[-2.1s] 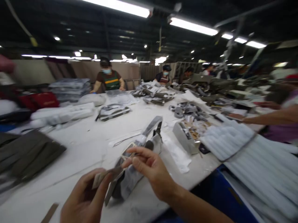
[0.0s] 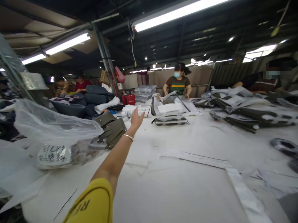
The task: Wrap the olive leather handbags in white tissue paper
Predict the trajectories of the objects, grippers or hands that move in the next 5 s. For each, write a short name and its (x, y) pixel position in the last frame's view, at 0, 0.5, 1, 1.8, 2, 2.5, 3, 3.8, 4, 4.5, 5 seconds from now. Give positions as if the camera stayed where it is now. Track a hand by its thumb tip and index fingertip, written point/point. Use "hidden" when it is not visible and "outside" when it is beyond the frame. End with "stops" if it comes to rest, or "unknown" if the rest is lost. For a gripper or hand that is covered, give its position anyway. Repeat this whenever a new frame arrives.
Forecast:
olive leather handbag with gold clasp: (114, 132) (116, 128) (119, 115) outside outside outside outside outside outside outside outside
left hand: (145, 111)/(138, 107) (126, 130)/(123, 128) (106, 111)/(102, 107) outside outside outside outside outside outside outside outside

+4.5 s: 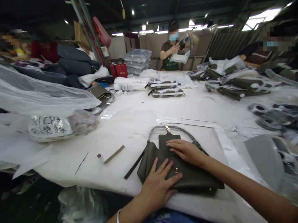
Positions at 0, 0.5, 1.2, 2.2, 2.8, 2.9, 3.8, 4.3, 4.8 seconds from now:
olive leather handbag with gold clasp: (177, 167) (166, 164) (176, 171) (176, 163) (180, 161) (180, 161) (179, 163) (177, 163) (174, 154)
white tissue paper sheet: hidden (128, 112) (154, 130) (176, 163) (180, 161) (179, 161) (180, 164) (179, 164) (176, 156)
left hand: (178, 192)/(183, 175) (176, 184)/(181, 174) (177, 191)/(182, 174) (173, 188)/(174, 170) (183, 178)/(184, 160) (178, 175)/(178, 156) (176, 177)/(177, 161) (170, 178)/(173, 161) (166, 168)/(167, 157)
right hand: (171, 150)/(165, 145) (128, 115)/(131, 114) (170, 148)/(166, 148) (174, 174)/(166, 158) (175, 177)/(167, 160) (177, 177)/(170, 159) (185, 175)/(178, 173) (178, 178)/(172, 158) (182, 161)/(177, 151)

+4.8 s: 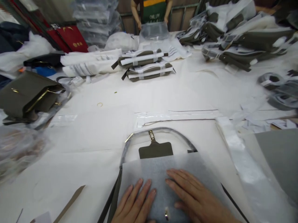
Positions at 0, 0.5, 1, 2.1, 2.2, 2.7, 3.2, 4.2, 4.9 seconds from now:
olive leather handbag with gold clasp: (164, 189) (163, 192) (162, 194) (169, 209) (169, 207) outside (167, 221) outside outside
white tissue paper sheet: (167, 189) (164, 197) (164, 200) (178, 215) (177, 214) outside outside outside outside
left hand: (152, 217)/(153, 192) (152, 190)/(148, 176) (146, 188)/(141, 188) outside/(168, 196) outside/(169, 197) outside/(168, 207) outside outside outside
right hand: (177, 202)/(168, 182) (176, 187)/(172, 171) (172, 183)/(179, 180) (155, 148)/(154, 138) (150, 146)/(149, 135) outside (186, 213)/(160, 211) (169, 221)/(167, 221) (166, 221)/(166, 220)

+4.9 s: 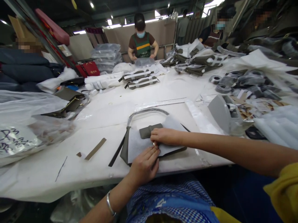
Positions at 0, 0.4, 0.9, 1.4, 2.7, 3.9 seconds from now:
left hand: (157, 160)/(162, 151) (156, 160)/(161, 150) (156, 159)/(160, 149) (156, 158)/(160, 148) (157, 158)/(161, 148) (150, 144)/(153, 144)
right hand: (154, 143)/(154, 144) (156, 140)/(156, 145) (155, 142)/(156, 144) (154, 142)/(156, 144) (159, 143)/(157, 145) (159, 144)/(153, 138)

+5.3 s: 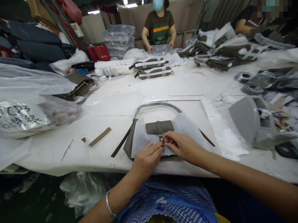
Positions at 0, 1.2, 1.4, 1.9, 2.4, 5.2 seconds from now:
olive leather handbag with gold clasp: (162, 136) (163, 142) (164, 143) (162, 138) (161, 136) (160, 137)
white tissue paper sheet: (164, 138) (170, 133) (171, 134) (164, 139) stops
left hand: (161, 155)/(165, 149) (160, 148)/(164, 144) (158, 150)/(168, 142) (144, 152)/(160, 147) (152, 155)/(159, 145) (162, 146)/(166, 138)
right hand: (167, 144)/(164, 141) (195, 146)/(182, 141) (194, 146)/(181, 139) (188, 157)/(180, 143) (167, 147)/(160, 132) unknown

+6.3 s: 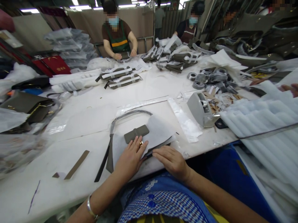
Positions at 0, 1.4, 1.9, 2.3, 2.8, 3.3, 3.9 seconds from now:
left hand: (144, 155)/(147, 142) (144, 159)/(153, 149) (140, 157)/(152, 147) (141, 157)/(152, 146) (145, 156)/(149, 151) (146, 156)/(150, 150) (143, 163)/(148, 155)

